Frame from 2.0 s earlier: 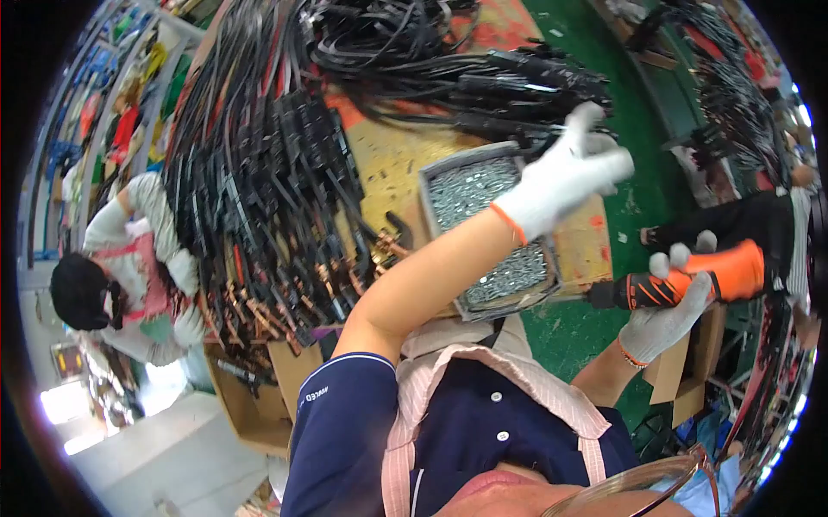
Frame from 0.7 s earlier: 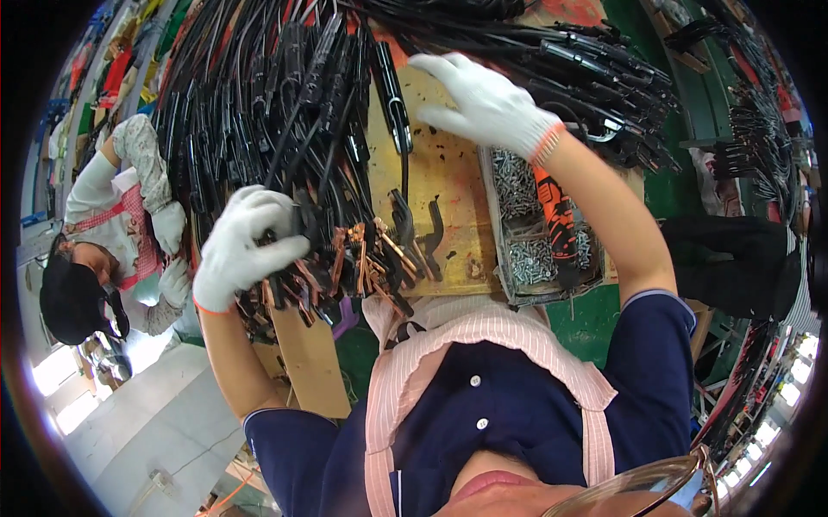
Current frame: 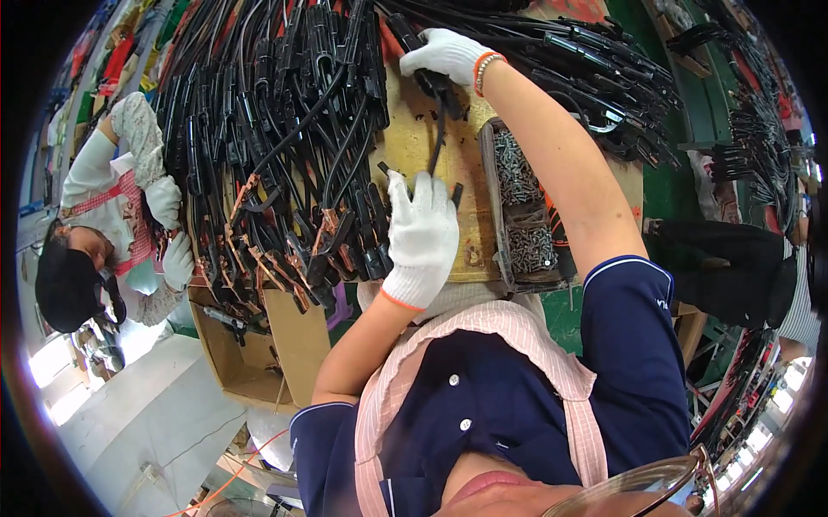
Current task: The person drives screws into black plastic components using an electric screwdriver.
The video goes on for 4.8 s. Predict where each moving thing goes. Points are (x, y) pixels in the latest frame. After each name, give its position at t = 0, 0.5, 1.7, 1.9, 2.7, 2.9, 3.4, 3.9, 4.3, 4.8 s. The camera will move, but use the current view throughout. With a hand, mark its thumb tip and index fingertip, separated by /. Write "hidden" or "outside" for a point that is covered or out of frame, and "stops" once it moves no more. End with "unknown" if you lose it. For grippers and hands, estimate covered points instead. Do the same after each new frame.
orange electric screwdriver: (554, 220) (554, 220) (554, 220) (554, 220) (554, 220) (554, 220) (641, 251) (635, 278) (622, 255) (642, 272)
gray box of screws: (528, 207) (528, 207) (528, 207) (528, 207) (499, 204) stops
black clamp handle with cable: (427, 75) (400, 132) (406, 128) (450, 168) (436, 183) (435, 182) (433, 179) (455, 177) (454, 172) (463, 179)
left hand: (427, 214)/(433, 188) (397, 192)/(388, 187) (417, 177)/(393, 140) (473, 213)/(469, 195) (463, 222)/(450, 209) (470, 228)/(439, 197) (468, 227)/(448, 196) (481, 226)/(474, 209) (480, 227)/(469, 199) (486, 205)/(480, 202)
right hand: (408, 72)/(416, 63) (372, 106)/(375, 96) (394, 78)/(408, 55) (482, 161)/(502, 94) (544, 211)/(557, 189) (531, 202)/(550, 163) (672, 228)/(672, 183) (633, 260)/(677, 228) (608, 235)/(657, 210) (657, 245)/(679, 227)

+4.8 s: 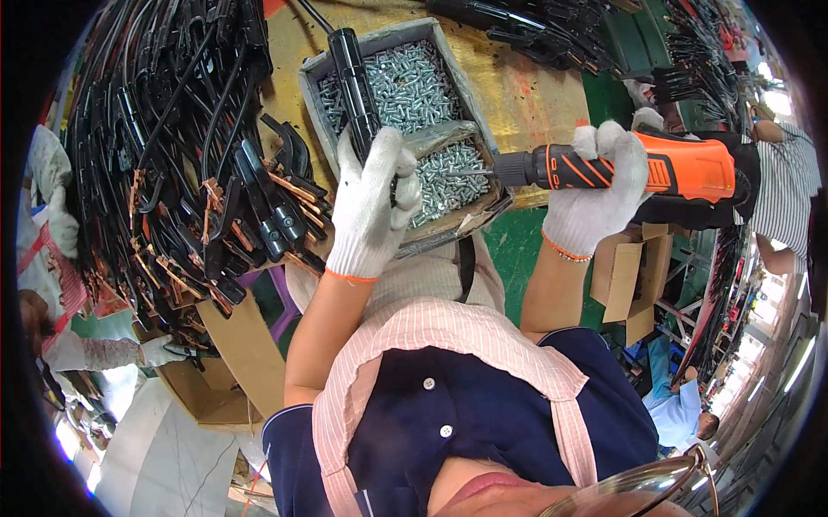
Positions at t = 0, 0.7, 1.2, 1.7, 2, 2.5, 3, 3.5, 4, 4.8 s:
orange electric screwdriver: (618, 169) (631, 173) (619, 160) (620, 150) (587, 132) (578, 141) (589, 168) (589, 151) (608, 169) (640, 187)
left hand: (392, 134)/(386, 135) (405, 147)/(358, 128) (401, 145)/(389, 142) (394, 139)/(374, 125) (319, 138)/(385, 134) (322, 137)/(386, 135) (337, 133)/(376, 118) (319, 140)/(381, 129) (315, 141)/(387, 137) (309, 141)/(378, 142)
right hand: (626, 138)/(647, 117) (630, 146)/(658, 118) (609, 136)/(640, 110) (651, 123)/(656, 114) (633, 98)/(630, 89) (611, 111)/(617, 95) (550, 134)/(620, 52) (581, 127)/(625, 49) (661, 148)/(732, 105) (670, 171)/(681, 145)

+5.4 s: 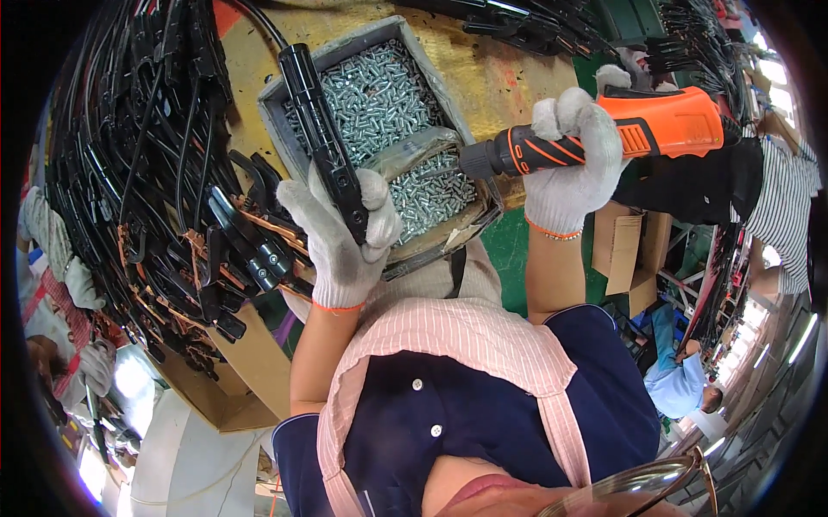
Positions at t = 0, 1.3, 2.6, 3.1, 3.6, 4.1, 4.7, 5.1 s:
orange electric screwdriver: (595, 137) (608, 145) (598, 195) (585, 220) (556, 271) (587, 107) (598, 77) (606, 131)
black clamp handle with cable: (325, 140) (329, 140) (330, 139) (333, 135) (338, 132) (329, 122) (334, 123) (319, 130)
left hand: (272, 183)/(350, 161) (296, 169)/(363, 160) (292, 168)/(370, 163) (299, 164)/(360, 148) (298, 164)/(356, 139) (371, 169)/(364, 158) (398, 174)/(352, 146) (385, 162)/(351, 142)
right hand: (592, 113)/(613, 75) (614, 118)/(643, 90) (635, 193)/(739, 148) (568, 225)/(750, 155) (463, 251)/(691, 145) (523, 83)/(593, 15) (609, 46)/(645, 11) (625, 105)/(663, 57)

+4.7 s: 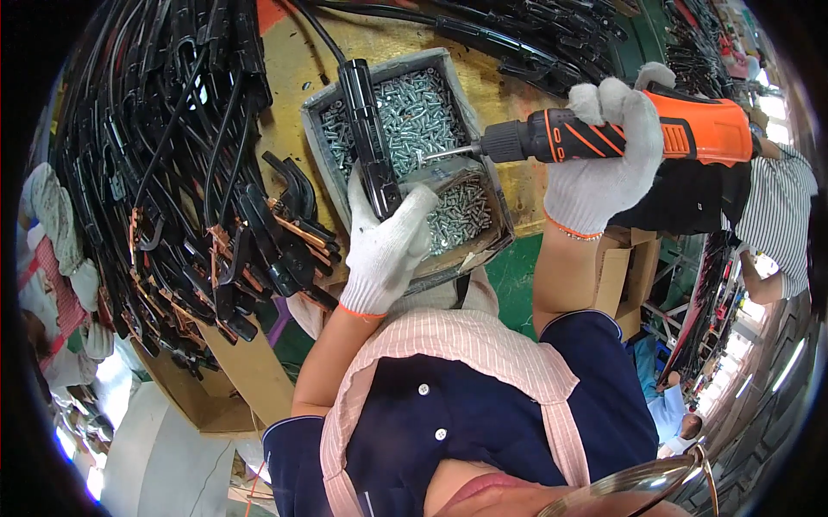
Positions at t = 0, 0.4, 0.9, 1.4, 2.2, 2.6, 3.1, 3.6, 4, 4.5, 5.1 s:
orange electric screwdriver: (618, 134) (620, 182) (623, 177) (628, 188) (636, 208) (607, 197) (592, 182) (681, 234) (683, 247) (437, 147) (414, 78)
black clamp handle with cable: (370, 140) (358, 145) (354, 144) (349, 144) (362, 140) (369, 141) (372, 140) (415, 113) (545, 70) hidden hidden
black clamp handle with cable: (137, 215) (137, 215) (137, 215) (137, 215) (137, 215) (137, 215) (137, 215) (137, 215) (137, 215) (139, 222) (262, 120)
left hand: (425, 196)/(379, 163) (415, 184)/(382, 159) (416, 194)/(386, 168) (415, 200)/(379, 165) (431, 198)/(366, 155) (430, 203)/(370, 158) (427, 206)/(376, 161) (484, 174)/(410, 125) (571, 145)/(529, 72) (167, 258)/(149, 244) (241, 222)/(221, 193)
right hand: (633, 112)/(665, 80) (639, 164)/(674, 125) (639, 157)/(693, 124) (665, 179)/(697, 128) (670, 200)/(739, 160) (599, 173)/(663, 105) (518, 154)/(628, 53) (697, 228)/(731, 212) (691, 240)/(720, 221) (396, 109)/(402, 33) (216, 1)/(230, 19)

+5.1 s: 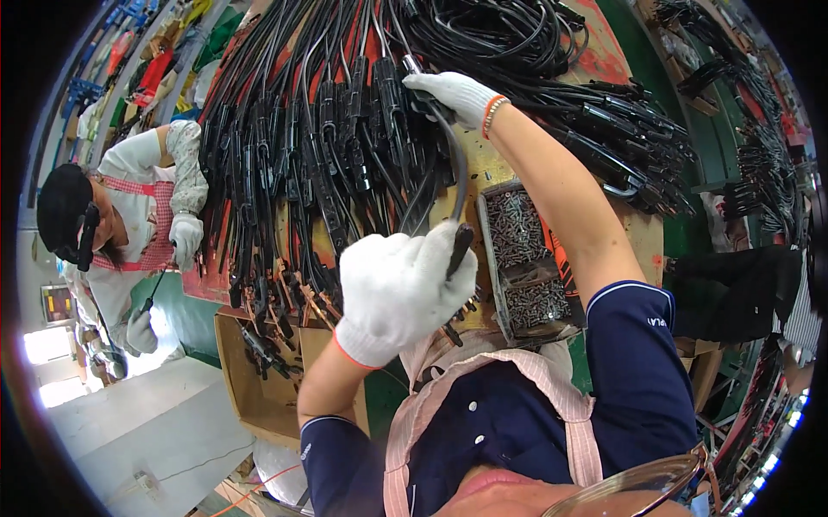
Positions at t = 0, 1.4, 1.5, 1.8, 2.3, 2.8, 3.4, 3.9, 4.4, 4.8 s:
orange electric screwdriver: (559, 252) (559, 252) (559, 252) (560, 247) (561, 240) (658, 280) (654, 285) (661, 278) (651, 291) (651, 309)
black clamp handle with cable: (446, 194) (474, 184) (476, 189) (497, 196) (497, 226) (495, 222) (501, 223) (514, 232) stops
left hand: (445, 254)/(444, 232) (451, 183)/(441, 150) (451, 180)/(443, 148) (494, 196)/(477, 156) (527, 276)/(512, 248) (521, 262)/(522, 260) (537, 269)/(523, 250) (496, 240)/(535, 267) (491, 242)/(525, 254) (495, 240)/(532, 258)
right hand: (411, 84)/(415, 101) (475, 114)/(470, 126) (477, 116)/(473, 126) (493, 116)/(489, 112) (539, 247)/(555, 204) (699, 277)/(705, 231) (653, 272)/(706, 244) (699, 259)/(712, 247) (682, 277)/(716, 254) (665, 301)/(719, 267)

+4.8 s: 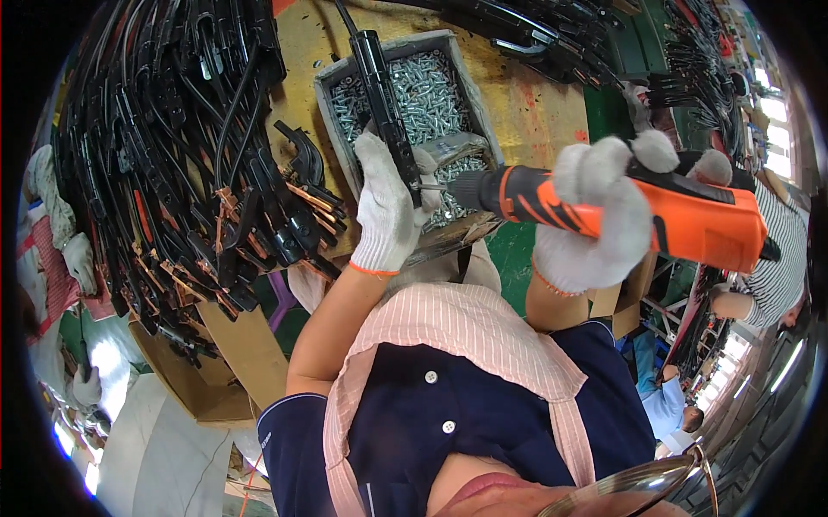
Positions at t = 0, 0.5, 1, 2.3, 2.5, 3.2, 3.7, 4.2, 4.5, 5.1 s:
orange electric screwdriver: (608, 207) (607, 182) (568, 40) (607, 126) (609, 142) (612, 160) (580, 121) (610, 126) (685, 223) (564, 125)
black clamp handle with cable: (387, 116) (387, 118) (378, 116) (382, 110) (383, 111) (385, 109) (393, 111) (382, 111) (433, 55) (528, 27)
left hand: (355, 134)/(414, 149) (357, 140)/(396, 137) (422, 163)/(394, 151) (441, 159)/(391, 134) (443, 162)/(381, 135) (432, 162)/(377, 132) (438, 161)/(396, 134) (433, 162)/(385, 135) (499, 116)/(462, 86) (451, 150)/(438, 94)
right hand: (633, 194)/(711, 149) (610, 189)/(742, 125) (544, 19)/outside (641, 104)/(695, 82) (646, 123)/(671, 85) (626, 154)/(721, 121) (576, 111)/(656, 71) (550, 101)/(658, 48) (712, 229)/(745, 224) (569, 116)/(574, 74)

